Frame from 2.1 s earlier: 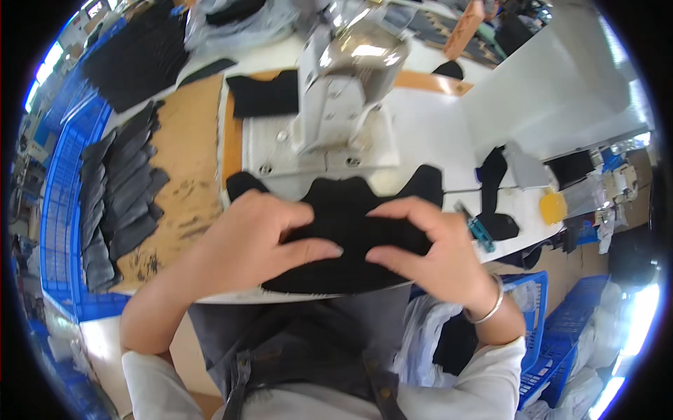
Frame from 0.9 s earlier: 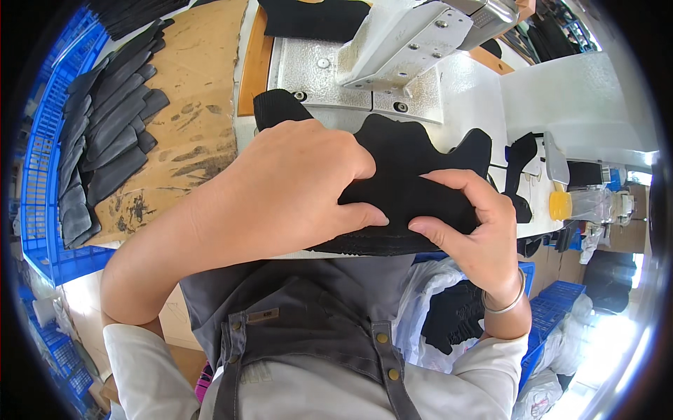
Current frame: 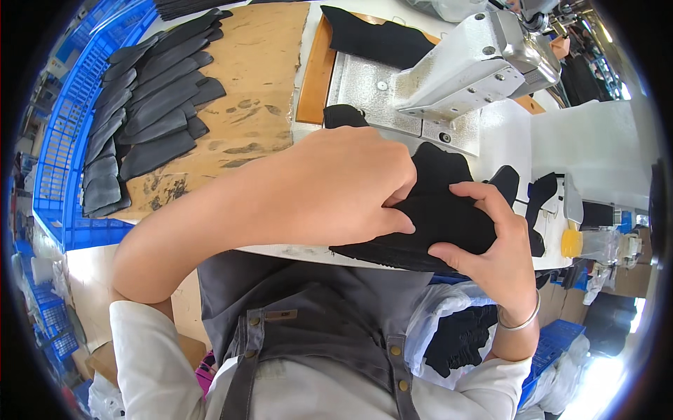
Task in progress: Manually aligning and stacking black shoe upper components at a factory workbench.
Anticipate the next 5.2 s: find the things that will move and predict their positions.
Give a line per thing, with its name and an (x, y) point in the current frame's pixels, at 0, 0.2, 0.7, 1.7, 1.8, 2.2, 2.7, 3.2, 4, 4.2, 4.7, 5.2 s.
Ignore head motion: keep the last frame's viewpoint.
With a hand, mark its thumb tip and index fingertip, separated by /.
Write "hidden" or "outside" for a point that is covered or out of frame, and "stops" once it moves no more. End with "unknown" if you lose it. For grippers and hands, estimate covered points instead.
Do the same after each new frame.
black scalloped shoe upper panel: (431, 199) (431, 199) (431, 199) (431, 199) (431, 199) (431, 199) (431, 199) (441, 194) (376, 16) (370, 30) (388, 42) (388, 42)
curved black-gray reinforcement piece: (426, 225) (424, 223) (422, 225) (422, 224) (422, 224) (421, 226) (419, 225) (441, 218) hidden hidden hidden hidden
left hand: (399, 224)/(364, 204) (398, 222)/(366, 204) (386, 232)/(369, 206) (394, 285)/(446, 225) (392, 286)/(445, 233) (385, 281)/(447, 244) (396, 280)/(453, 237) (411, 225)/(444, 190) (375, 27)/(402, 4) (381, 72)/(401, 52) (379, 66)/outside (161, 58)/(165, 43)
right hand: (437, 249)/(458, 191) (437, 248)/(459, 189) (438, 252)/(458, 192) (477, 234)/(492, 246) (475, 237)/(491, 248) (470, 240)/(494, 249) (451, 267)/(471, 206) (476, 249)/(492, 213) (448, 240)/(464, 200) (447, 238)/(463, 202) (458, 237)/(464, 202) (469, 233)/(470, 199)

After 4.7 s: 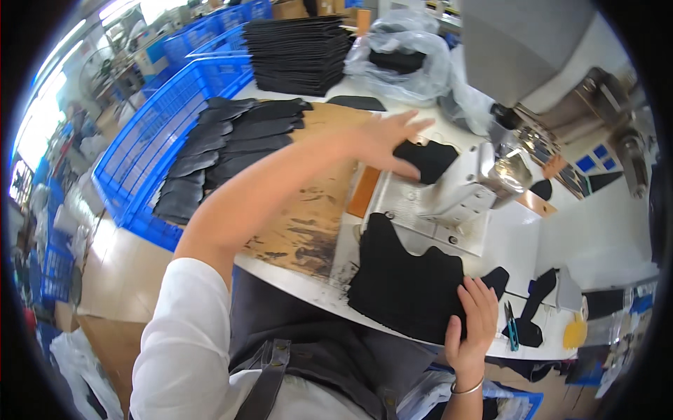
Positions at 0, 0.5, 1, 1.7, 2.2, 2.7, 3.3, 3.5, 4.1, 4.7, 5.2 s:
curved black-gray reinforcement piece: hidden hidden hidden (355, 167) (325, 272) (311, 244) (284, 245) (270, 229) stops
curved black-gray reinforcement piece: hidden hidden hidden hidden hidden (414, 238) (473, 282) (451, 293) (331, 298) (315, 142) (327, 196)
curved black-gray reinforcement piece: hidden hidden hidden hidden hidden (400, 277) (453, 316) (437, 325) (335, 307) (489, 335) (473, 348)
left hand: (413, 177)/(430, 120) (250, 121)/(255, 109) (250, 112)/(254, 109) (306, 113)/(314, 108) (288, 248)/(302, 246) (245, 228)/(252, 236) (289, 242)/(287, 218) (270, 273)/(276, 257) (312, 329)/(331, 303) (332, 169)/(313, 167) (324, 211)/(311, 208)
right hand: (452, 318)/(460, 289) (462, 315)/(467, 287) (461, 313)/(466, 286) (438, 281)/(438, 254) (298, 306)/(323, 269) (469, 237)/(465, 241) (531, 295)/(520, 268) (493, 326)/(498, 302) (338, 340)/(337, 326) (514, 328)/(542, 320) (529, 344)/(525, 323)

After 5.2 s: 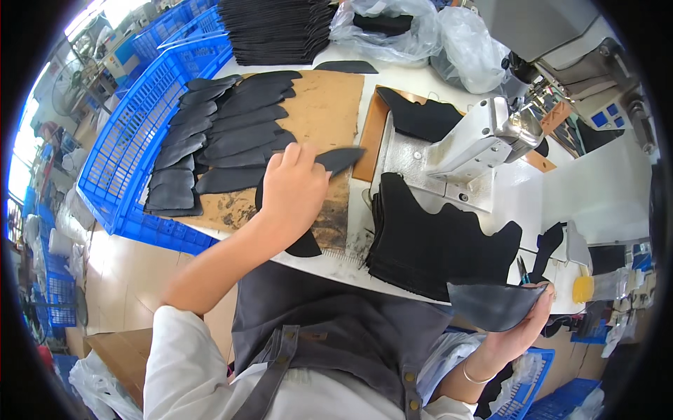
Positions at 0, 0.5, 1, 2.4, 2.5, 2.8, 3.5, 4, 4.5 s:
curved black-gray reinforcement piece: (494, 306) (376, 285) (426, 275) (444, 270) (444, 270) (445, 271) (439, 266) stops
left hand: (327, 179)/(313, 178) (393, 268)/(408, 255) (401, 255)/(408, 229) (439, 269)/(410, 239) (439, 269)/(410, 239) (438, 271)/(412, 240) (420, 258)/(403, 241) (421, 256)/(402, 241) (423, 303)/(462, 245)
right hand: (548, 298)/(542, 277) (372, 326)/(383, 315) (480, 313)/(469, 302) (469, 287)/(491, 257) (469, 287)/(491, 257) (468, 287)/(489, 256) (452, 286)/(494, 231) (451, 286)/(493, 232) (454, 283)/(490, 237)

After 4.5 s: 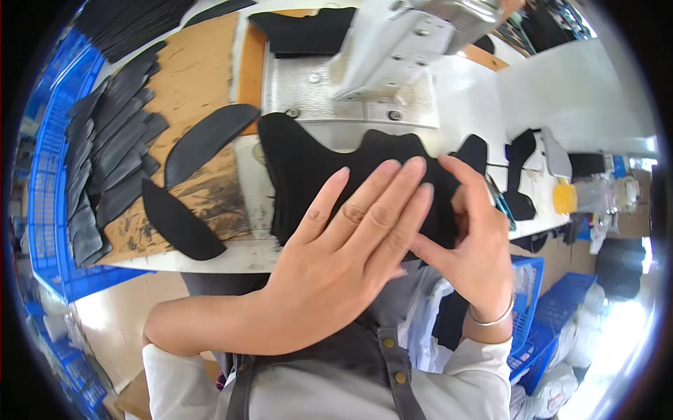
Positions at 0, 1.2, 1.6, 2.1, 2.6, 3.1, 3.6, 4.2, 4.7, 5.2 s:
black scalloped shoe upper panel: (381, 184) (381, 184) (381, 184) (403, 185) (309, 26) stops
curved black-gray reinforcement piece: (180, 223) (180, 223) (180, 223) (180, 223) (180, 223) (180, 223) (170, 214) (236, 349) (366, 288) (395, 224)
curved black-gray reinforcement piece: (384, 220) (384, 213) (384, 213) (404, 234) hidden hidden hidden hidden hidden hidden
left hand: (375, 271)/(406, 188) (374, 285)/(425, 220) (386, 289)/(457, 230) (314, 210)/(367, 131) (318, 32)/outside (213, 271)/(197, 233) (210, 256)/(206, 239) outside/(221, 393) (361, 400)/(351, 387) (372, 235)/(365, 200)
right hand: (410, 235)/(446, 164) (473, 211)/(481, 185) (466, 213)/(477, 200) (531, 256)/(546, 201) (440, 259)/(445, 241) (412, 277)/(407, 273) (392, 288)/(386, 283) (358, 307)/(289, 279) (396, 337)/(391, 235) (421, 231)/(429, 228)

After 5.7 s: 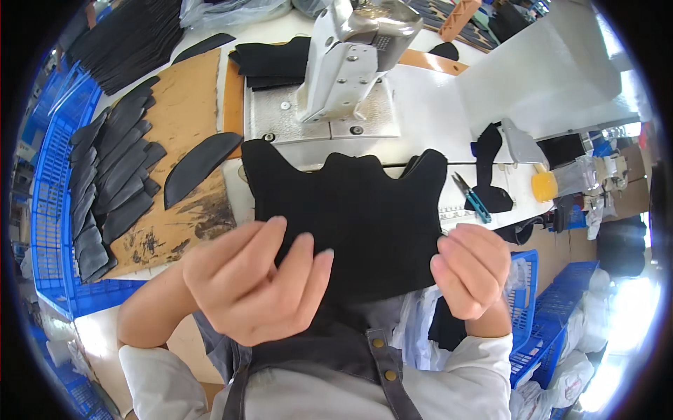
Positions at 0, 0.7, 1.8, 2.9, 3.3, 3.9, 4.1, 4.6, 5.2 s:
curved black-gray reinforcement piece: (357, 268) (443, 156) (435, 128) stops
curved black-gray reinforcement piece: (199, 165) (199, 165) (265, 191) (353, 220) (353, 223) (340, 227) (341, 226) (350, 227) (358, 226)
left hand: (288, 248)/(321, 246) (235, 200)/(229, 180) (224, 213)/(229, 160) (345, 238)/(288, 209) (341, 236)/(292, 211) (313, 221)/(286, 215) (312, 220)/(287, 214) (333, 274)/(342, 210) (338, 282)/(370, 235)
right hand: (425, 246)/(429, 247) (462, 156)/(462, 144) (336, 269)/(339, 193) (378, 243)/(389, 213) (380, 244)/(390, 214) (367, 247)/(386, 206) (368, 246)/(388, 207) (363, 242)/(382, 206) (407, 222)/(420, 225)

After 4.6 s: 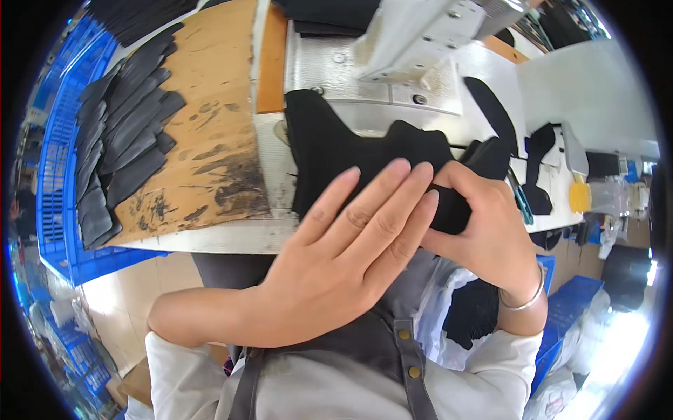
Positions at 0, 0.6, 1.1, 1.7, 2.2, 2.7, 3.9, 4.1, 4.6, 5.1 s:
black scalloped shoe upper panel: (405, 168) (405, 168) (405, 168) (405, 168) (405, 168) (415, 181) (360, 11) (346, 7) stops
curved black-gray reinforcement piece: (405, 210) (407, 208) (407, 210) (408, 207) (412, 202) (423, 214) hidden hidden hidden hidden
left hand: (375, 261)/(401, 190) (375, 267)/(422, 222) (364, 266)/(418, 223) (402, 278)/(440, 217) (396, 274)/(475, 228) (424, 236)/(461, 174) (339, 55)/outside (237, 33)/(238, 7) (155, 120)/(150, 101) (158, 110)/(163, 94)
right hand: (415, 228)/(442, 191) (463, 212)/(473, 217) (459, 218)/(475, 222) (467, 219)/(488, 204) (482, 206)/(497, 185) (504, 231)/(506, 222) (506, 228)/(505, 215) (512, 233)/(512, 220) (509, 227)/(505, 214) (510, 233)/(507, 220)

